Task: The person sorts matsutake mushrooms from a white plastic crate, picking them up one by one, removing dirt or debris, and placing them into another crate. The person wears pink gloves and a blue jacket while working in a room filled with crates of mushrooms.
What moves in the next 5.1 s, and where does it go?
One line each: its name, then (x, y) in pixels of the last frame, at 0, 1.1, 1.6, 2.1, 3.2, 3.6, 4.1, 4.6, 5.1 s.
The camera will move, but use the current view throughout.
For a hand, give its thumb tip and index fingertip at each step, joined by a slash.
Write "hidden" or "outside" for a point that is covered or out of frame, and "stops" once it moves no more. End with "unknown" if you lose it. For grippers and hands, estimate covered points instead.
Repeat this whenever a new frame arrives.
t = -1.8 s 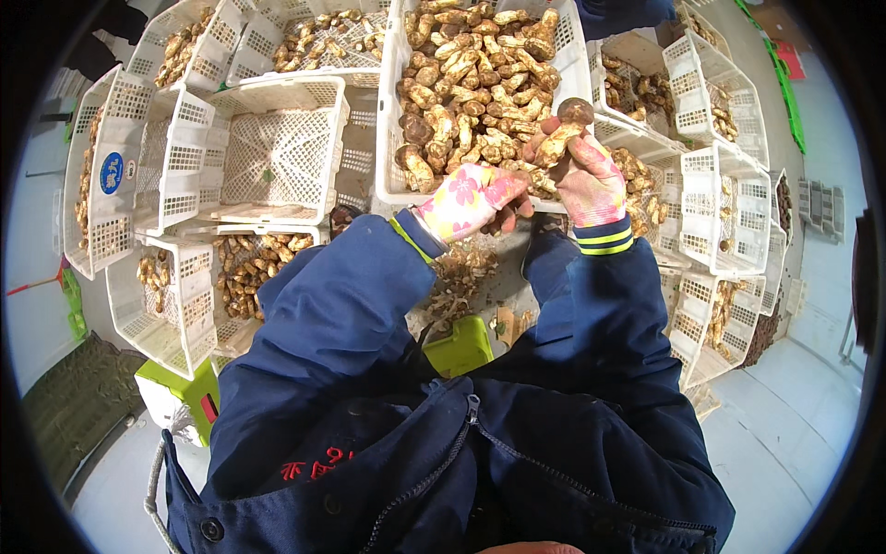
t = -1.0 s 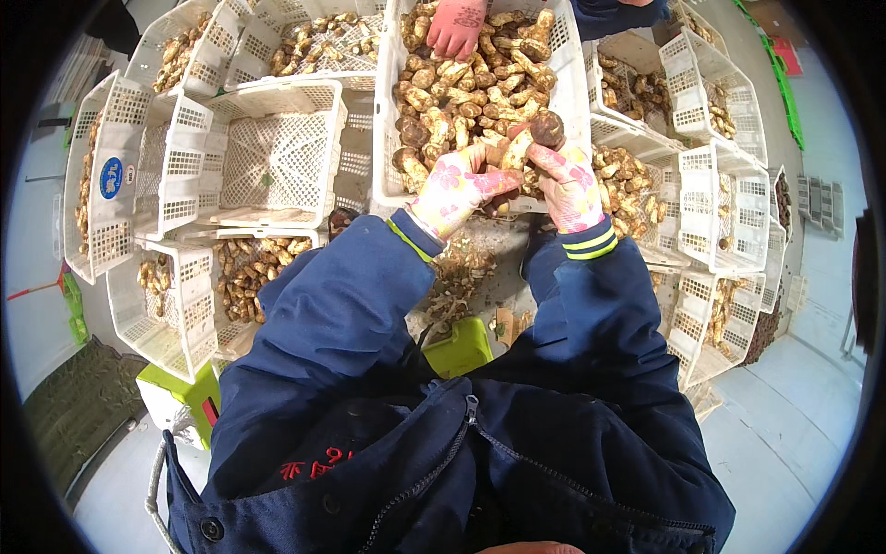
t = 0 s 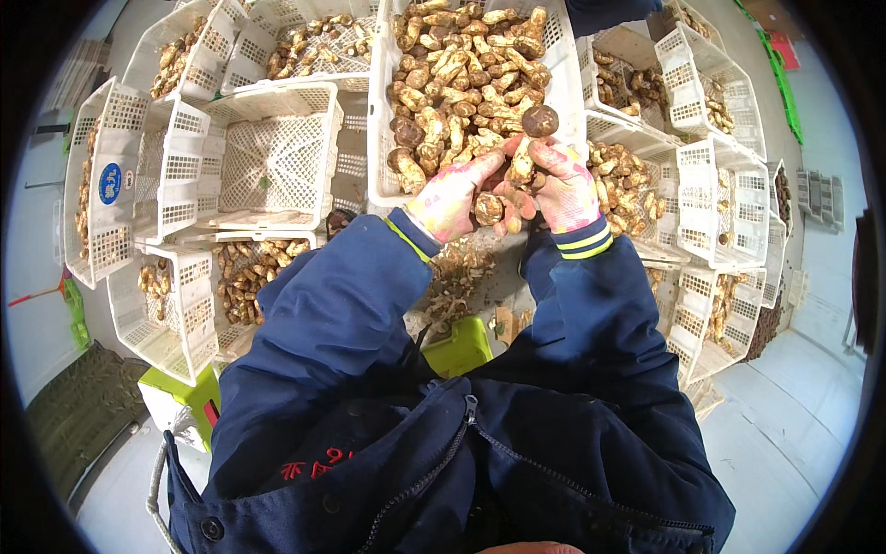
large matsutake mushroom with dark brown cap: (529, 144) (498, 131) (492, 132) (517, 139) (492, 146) (518, 173) (509, 192) (441, 204) (416, 383)
small matsutake mushroom: (487, 208) (475, 199) (471, 195) (473, 207) hidden hidden hidden hidden hidden
small knife with black handle: hidden hidden hidden hidden (177, 426) (177, 426) (180, 419) (201, 409) (329, 351)
left hand: (495, 148)/(520, 143) (472, 142)/(509, 164) (470, 143)/(506, 163) (494, 161)/(508, 182) (372, 218)/(351, 179) (178, 398)/(168, 395) (190, 404)/(190, 404) (187, 404)/(178, 398) (365, 402)/(348, 364)
right hand: (536, 146)/(516, 143) (528, 139)/(504, 135) (527, 140)/(507, 136) (513, 147)/(495, 146) (498, 161)/(504, 141) (517, 187)/(524, 169) (513, 212)/(529, 187) (437, 225)/(457, 196) (428, 398)/(422, 368)

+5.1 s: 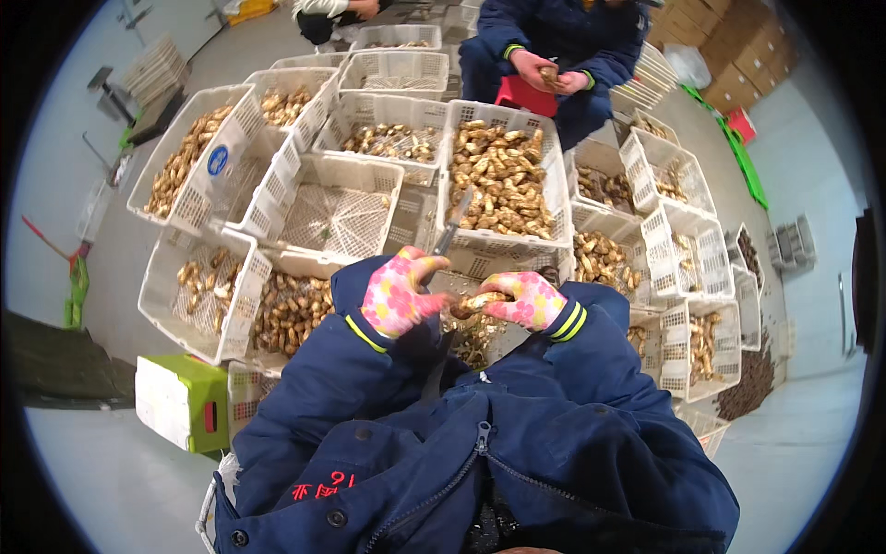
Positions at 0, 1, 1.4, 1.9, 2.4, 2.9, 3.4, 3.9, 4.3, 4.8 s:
large matsutake mushroom with dark brown cap: (479, 302) (544, 293) (530, 298) (510, 283) (514, 296) (502, 308) (489, 318) (511, 336) (500, 323) (507, 338)
small matsutake mushroom: hidden hidden hidden hidden hidden hidden (483, 344) (498, 367) (489, 347) (492, 363)
small knife with black handle: (450, 229) (601, 270) (570, 267) (563, 292) (539, 304) (528, 320) (531, 311) (533, 314) (535, 316) (543, 302)
left hand: (447, 301)/(443, 265) (547, 314)/(543, 291) (533, 316)/(532, 304) (517, 296)/(513, 300) (519, 312)/(518, 304) (513, 322)/(502, 316) (480, 286)/(504, 313) (508, 309)/(513, 354) (499, 308)/(514, 335) (505, 322)/(509, 361)
right hand: (489, 307)/(482, 296) (594, 266)/(578, 263) (563, 285)/(544, 280) (563, 296)/(557, 292) (541, 322)/(548, 309) (532, 328)/(535, 327) (542, 329)/(541, 319) (553, 318)/(550, 322) (538, 331)/(538, 327) (546, 323)/(544, 320)

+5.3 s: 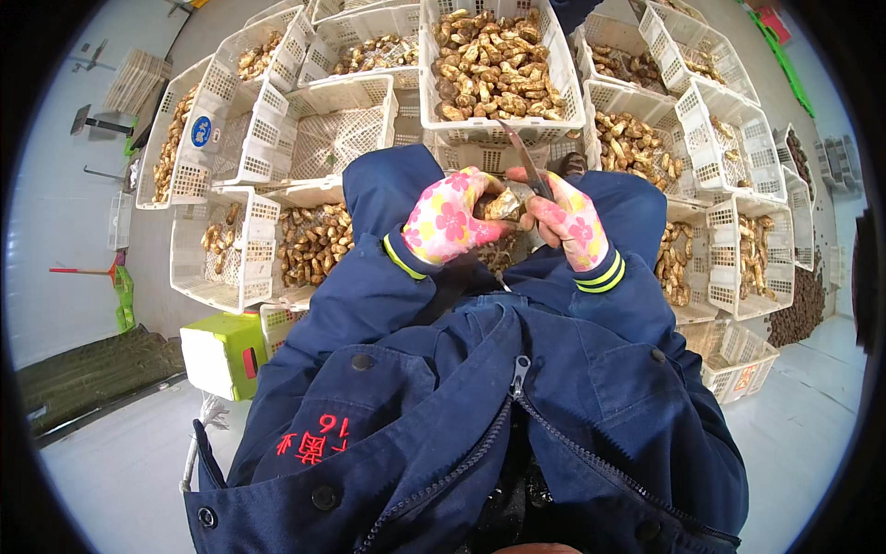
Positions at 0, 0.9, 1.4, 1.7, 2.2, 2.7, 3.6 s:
large matsutake mushroom with dark brown cap: (498, 206) (488, 200) (468, 174) (466, 176) (448, 123) (402, 96) (394, 57)
small matsutake mushroom: (454, 262) (461, 247) (453, 227) (454, 214) hidden hidden hidden
small knife with black handle: (530, 169) (552, 158) (554, 152) (552, 166) (548, 159) (534, 170) (501, 186)
left hand: (503, 225)/(500, 195) (455, 197)/(508, 203) (446, 167)/(493, 181) (452, 167)/(471, 171) (415, 116)/(447, 109) (399, 87)/(409, 87) (380, 47)/(391, 44)
right hand: (534, 201)/(515, 180) (547, 194)/(524, 171) (549, 186)/(532, 169) (546, 185)/(536, 178) (544, 184)/(535, 177) (538, 190)/(530, 184) (508, 189)/(506, 183)

